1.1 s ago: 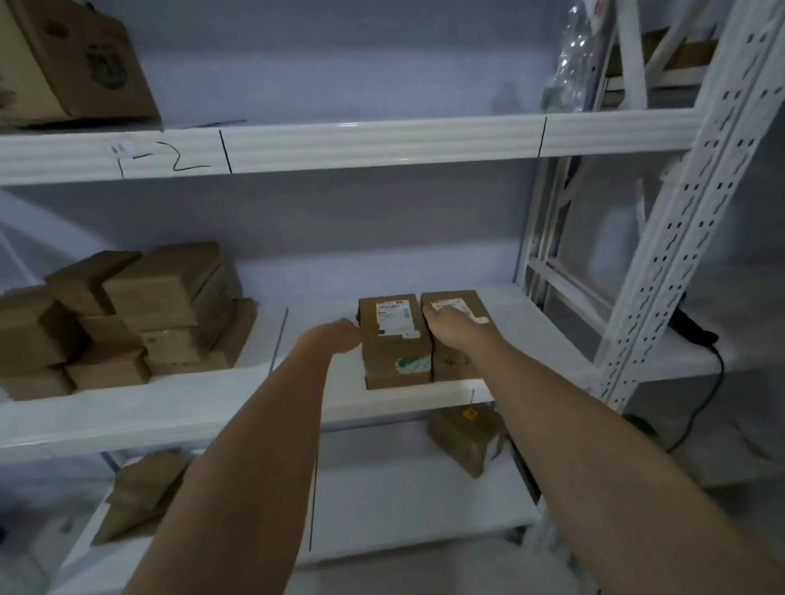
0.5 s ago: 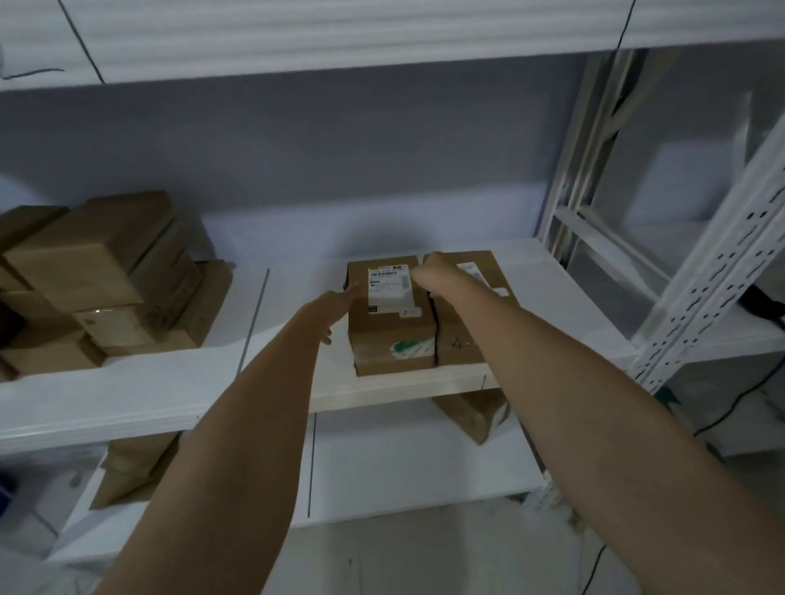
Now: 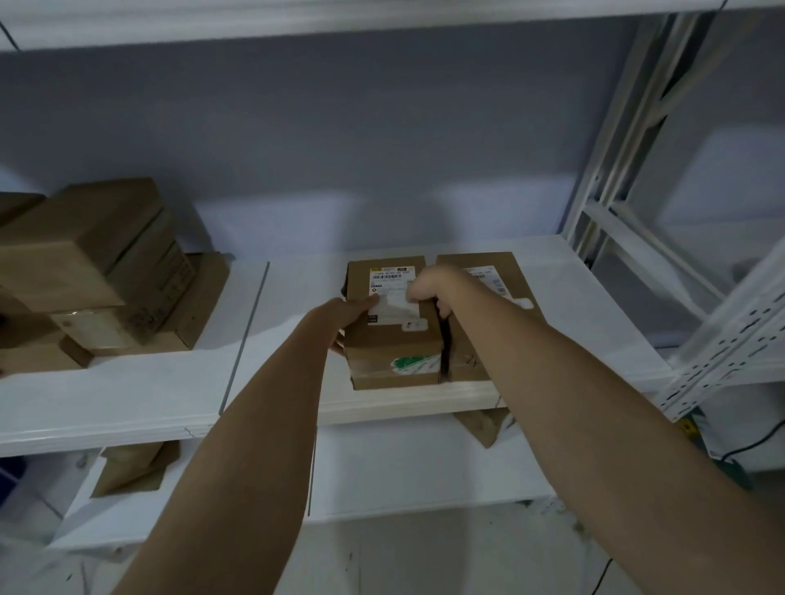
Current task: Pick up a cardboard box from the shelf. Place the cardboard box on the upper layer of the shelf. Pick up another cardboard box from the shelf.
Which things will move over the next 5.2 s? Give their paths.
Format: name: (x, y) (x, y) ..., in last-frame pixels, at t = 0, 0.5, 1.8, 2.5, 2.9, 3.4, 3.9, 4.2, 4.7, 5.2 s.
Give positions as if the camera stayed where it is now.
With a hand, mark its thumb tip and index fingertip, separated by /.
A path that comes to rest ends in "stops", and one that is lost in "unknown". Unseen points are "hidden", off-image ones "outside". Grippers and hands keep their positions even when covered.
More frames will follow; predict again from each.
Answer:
cardboard box with white label and green-striped tape: (392, 321) (367, 283) (215, 285) outside hidden hidden outside outside outside outside
left hand: (383, 297)/(366, 322) (352, 269)/(338, 281) (184, 303)/(159, 278) outside unknown
right hand: (411, 298)/(415, 294) (395, 279)/(398, 272) (261, 291)/(265, 271) outside unknown

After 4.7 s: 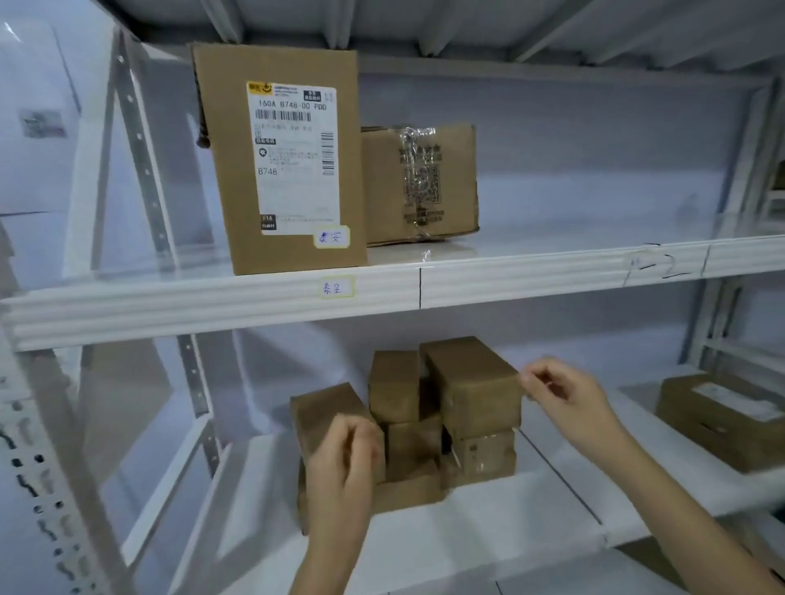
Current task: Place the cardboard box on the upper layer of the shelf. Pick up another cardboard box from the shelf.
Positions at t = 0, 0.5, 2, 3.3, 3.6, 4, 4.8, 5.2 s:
cardboard box with white shipping label: (726, 420) (726, 420) (735, 416) (740, 378) (745, 374) (749, 373) (755, 417) outside
left hand: (364, 425)/(381, 449) (603, 591)/(605, 587) (729, 404)/(688, 408) (754, 392)/(699, 376) (759, 388)/(707, 370) (764, 387)/(714, 369) outside/(757, 432) outside
right hand: (513, 378)/(515, 395) (727, 590)/(724, 589) (764, 393)/(759, 396) outside/(768, 371) outside/(771, 367) outside/(773, 365) outside/(777, 372) outside

